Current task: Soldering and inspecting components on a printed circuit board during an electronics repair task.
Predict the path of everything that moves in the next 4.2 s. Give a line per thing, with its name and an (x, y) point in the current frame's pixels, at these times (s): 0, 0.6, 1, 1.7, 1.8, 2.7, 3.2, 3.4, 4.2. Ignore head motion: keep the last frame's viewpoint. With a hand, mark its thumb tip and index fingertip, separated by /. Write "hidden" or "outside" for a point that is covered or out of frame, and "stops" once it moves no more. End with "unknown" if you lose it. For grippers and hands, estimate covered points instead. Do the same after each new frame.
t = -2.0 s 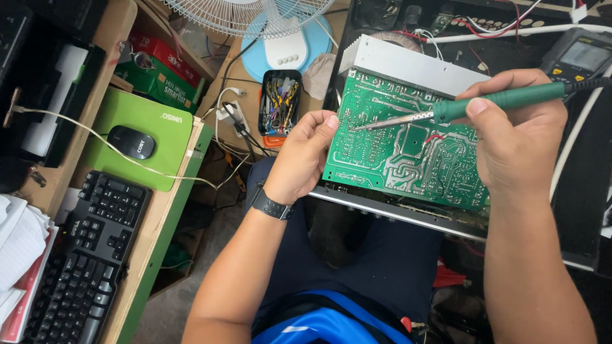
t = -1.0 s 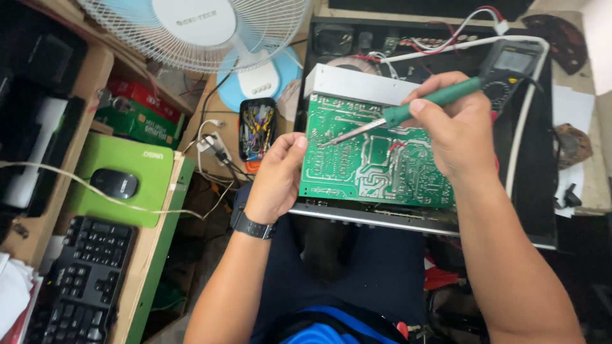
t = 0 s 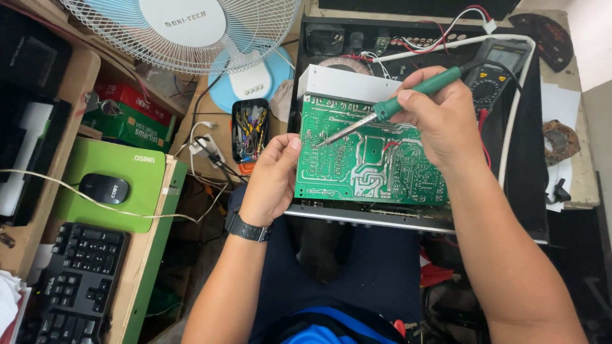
green-handled soldering iron: (390, 107) (397, 118) (418, 119) (421, 124) (421, 125) (419, 126) (419, 133) (415, 139) (413, 139)
left hand: (293, 142)/(298, 141) (294, 143)/(299, 142) (297, 143)/(303, 142) (301, 141)/(318, 148) (301, 142)/(318, 143) (300, 142)/(300, 160) (300, 142)/(300, 161) (301, 142)/(314, 157) (299, 142)/(284, 170)
right hand: (399, 94)/(405, 83) (403, 114)/(415, 95) (431, 113)/(444, 97) (439, 118)/(444, 106) (440, 118)/(445, 106) (436, 119)/(440, 109) (438, 124)/(443, 116) (432, 132)/(438, 124) (430, 130)/(434, 124)

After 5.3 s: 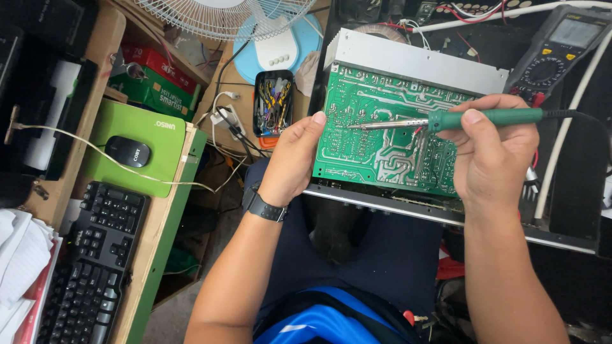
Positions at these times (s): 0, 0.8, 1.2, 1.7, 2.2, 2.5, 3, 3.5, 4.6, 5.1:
green-handled soldering iron: (446, 120) (443, 120) (441, 120) (440, 120) (439, 122) (439, 132) (437, 133) (456, 131) (439, 135) (439, 134)
left hand: (322, 118)/(339, 116) (323, 117)/(334, 125) (323, 116)/(339, 125) (323, 115)/(324, 140) (323, 115)/(338, 130) (323, 116)/(335, 128) (323, 117)/(331, 131) (322, 117)/(338, 122) (322, 116)/(341, 122) (322, 117)/(329, 140)
right hand: (466, 112)/(474, 105) (464, 112)/(470, 106) (462, 112)/(468, 106) (460, 111)/(466, 106) (459, 113)/(466, 109) (456, 127)/(469, 120) (458, 126)/(462, 127) (484, 122)/(488, 126) (457, 129)/(463, 129) (459, 129)/(465, 129)

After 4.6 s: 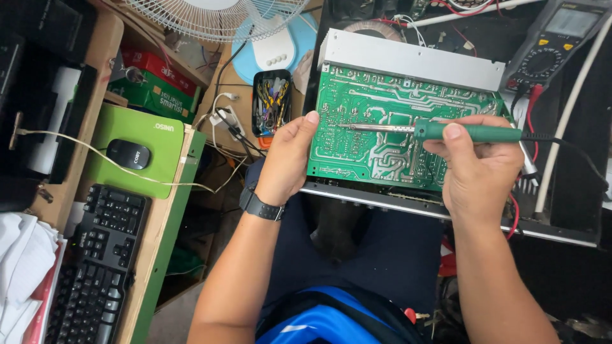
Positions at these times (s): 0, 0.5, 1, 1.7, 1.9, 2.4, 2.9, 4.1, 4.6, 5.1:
green-handled soldering iron: (432, 130) (432, 130) (431, 129) (431, 129) (431, 130) (430, 129) (429, 129) (424, 161) (422, 157) (421, 155)
left hand: (315, 115)/(335, 119) (315, 115)/(323, 138) (315, 116)/(333, 120) (315, 117)/(334, 117) (315, 117)/(332, 122) (315, 117)/(335, 113) (315, 115)/(335, 114) (314, 115)/(327, 135) (314, 111)/(320, 139) (315, 111)/(339, 118)
right hand: (450, 124)/(457, 124) (452, 124)/(458, 124) (452, 124)/(457, 124) (452, 125)/(457, 124) (452, 124)/(458, 124) (451, 124)/(456, 123) (450, 124)/(455, 123) (437, 171)/(449, 162) (439, 164)/(449, 158) (437, 164)/(448, 157)

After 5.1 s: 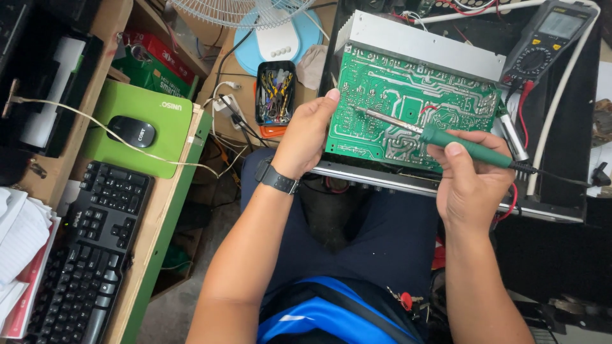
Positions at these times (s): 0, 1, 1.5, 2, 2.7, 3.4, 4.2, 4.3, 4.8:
green-handled soldering iron: (436, 136) (448, 138) (441, 133) (440, 132) (438, 132) (449, 133) (453, 51) (447, 43) (438, 49)
left hand: (337, 92)/(355, 102) (336, 92)/(350, 111) (336, 94)/(352, 105) (335, 94)/(350, 104) (335, 94)/(343, 112) (335, 95)/(346, 109) (337, 95)/(333, 120) (338, 96)/(344, 117) (336, 96)/(342, 117)
right hand: (451, 143)/(462, 137) (463, 144)/(475, 141) (459, 137)/(466, 134) (459, 136)/(465, 133) (455, 135)/(462, 132) (467, 141)/(475, 137) (480, 17)/(484, 24) (467, 15)/(468, 22) (457, 19)/(459, 25)

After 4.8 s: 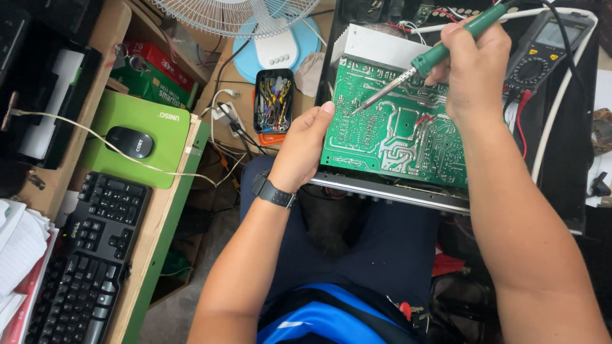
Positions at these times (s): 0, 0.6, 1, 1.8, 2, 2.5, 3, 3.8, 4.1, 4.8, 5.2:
green-handled soldering iron: (430, 58) (427, 59) (426, 59) (427, 62) (438, 58) (432, 65) (430, 65) (429, 65) (447, 61) (433, 66) (432, 66)
left hand: (330, 105)/(335, 125) (330, 106)/(336, 126) (330, 105)/(334, 128) (330, 106)/(346, 118) (330, 106)/(345, 119) (330, 105)/(345, 117) (330, 105)/(346, 116) (330, 106)/(339, 121) (330, 105)/(336, 123) (330, 104)/(339, 122) (331, 105)/(344, 120)
right hand: (449, 29)/(452, 35) (445, 27)/(447, 37) (443, 28)/(447, 36) (445, 34)/(447, 37) (459, 29)/(460, 30) (451, 37)/(455, 41) (449, 36)/(454, 40) (448, 36)/(453, 39) (469, 32)/(469, 36) (453, 41)/(456, 43) (454, 40)/(457, 44)

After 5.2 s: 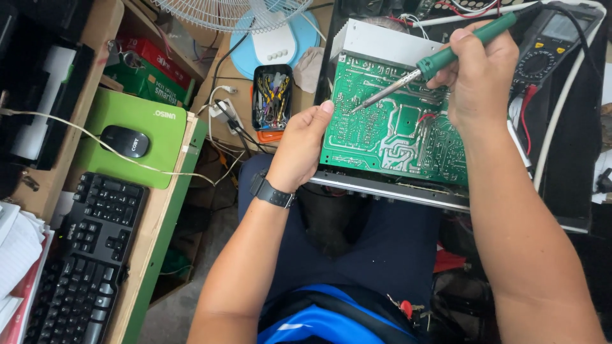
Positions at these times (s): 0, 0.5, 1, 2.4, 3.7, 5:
green-handled soldering iron: (435, 62) (434, 63) (433, 63) outside outside outside
green circuit board with aluminium heatsink: (408, 115) (406, 115) (407, 114) (397, 120) (382, 117) (395, 117)
left hand: (330, 104)/(344, 119) (329, 105)/(346, 108) (329, 104)/(343, 116) (326, 108)/(341, 115) (320, 103)/(325, 115) (328, 105)/(339, 110)
right hand: (458, 36)/(460, 39) (458, 34)/(458, 37) (456, 35)/(459, 39) outside outside (527, 115)/(514, 115)

